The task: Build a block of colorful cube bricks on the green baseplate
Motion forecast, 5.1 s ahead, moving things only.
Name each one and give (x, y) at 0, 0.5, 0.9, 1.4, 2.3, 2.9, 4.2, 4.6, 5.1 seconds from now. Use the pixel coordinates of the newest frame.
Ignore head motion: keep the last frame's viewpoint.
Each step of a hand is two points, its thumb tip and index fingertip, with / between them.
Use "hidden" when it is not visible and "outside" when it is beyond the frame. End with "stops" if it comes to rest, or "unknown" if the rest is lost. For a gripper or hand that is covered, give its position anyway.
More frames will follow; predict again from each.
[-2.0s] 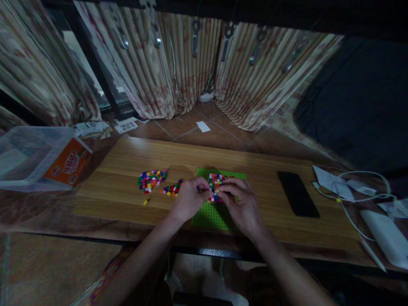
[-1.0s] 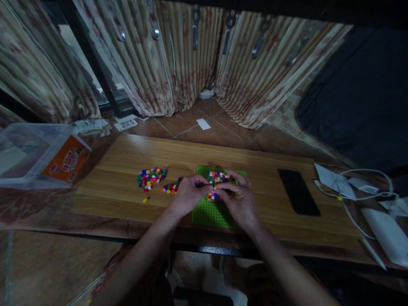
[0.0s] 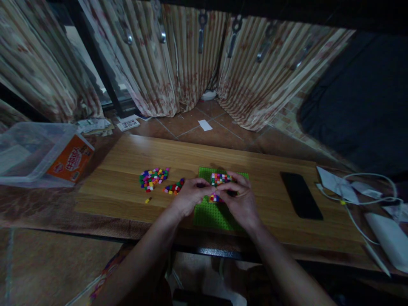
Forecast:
green cube brick: hidden hidden (193, 189) (204, 194) (214, 191) hidden hidden hidden hidden
purple cube brick: hidden hidden (196, 181) (209, 183) hidden hidden (211, 188) (217, 189) (220, 188)
purple cube brick: hidden hidden (194, 178) (205, 183) hidden hidden (207, 189) (210, 190) hidden
left hand: (220, 189)/(211, 190) (218, 189)/(213, 190) (189, 161)/(202, 170) (193, 163)/(217, 169) (215, 185)/(211, 189) (218, 189)/(213, 189) (199, 168)/(218, 174) (204, 172)/(218, 176) (221, 188)/(218, 194)
right hand: (217, 190)/(217, 190) (216, 190)/(216, 190) (236, 182)/(232, 181) (205, 195)/(201, 196) (221, 193)/(219, 194) (223, 192)/(218, 194) (211, 193)/(207, 185) (220, 191)/(216, 191) (221, 191)/(220, 188)

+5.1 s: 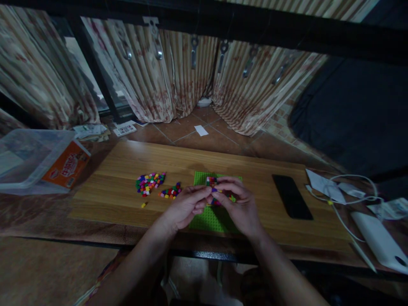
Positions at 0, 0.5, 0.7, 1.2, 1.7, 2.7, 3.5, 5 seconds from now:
purple cube brick: hidden hidden hidden hidden hidden (202, 194) (212, 196) hidden
left hand: (214, 191)/(212, 197) (217, 189)/(212, 200) (207, 184)/(203, 193) (210, 189)/(207, 195) (210, 190)/(208, 196) (192, 169)/(213, 176) (205, 182)/(222, 180) (135, 171)/(141, 172)
right hand: (215, 194)/(214, 191) (219, 196)/(214, 193) (223, 193)/(220, 191) (218, 194)/(217, 193) (217, 194)/(217, 193) (204, 199)/(199, 194) (215, 198)/(209, 197) (214, 196)/(216, 186)

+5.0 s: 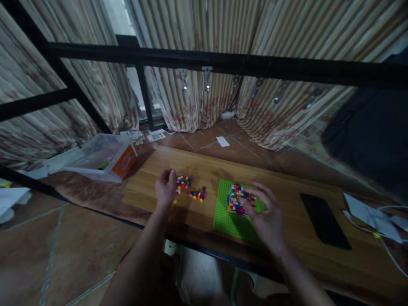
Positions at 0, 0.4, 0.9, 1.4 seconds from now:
left hand: (174, 171)/(177, 173) (183, 177)/(182, 171) (186, 177)/(187, 170) (192, 176)/(195, 175)
right hand: (240, 200)/(242, 192) (182, 202)/(194, 179) (181, 198)/(180, 178) (184, 193)/(186, 181)

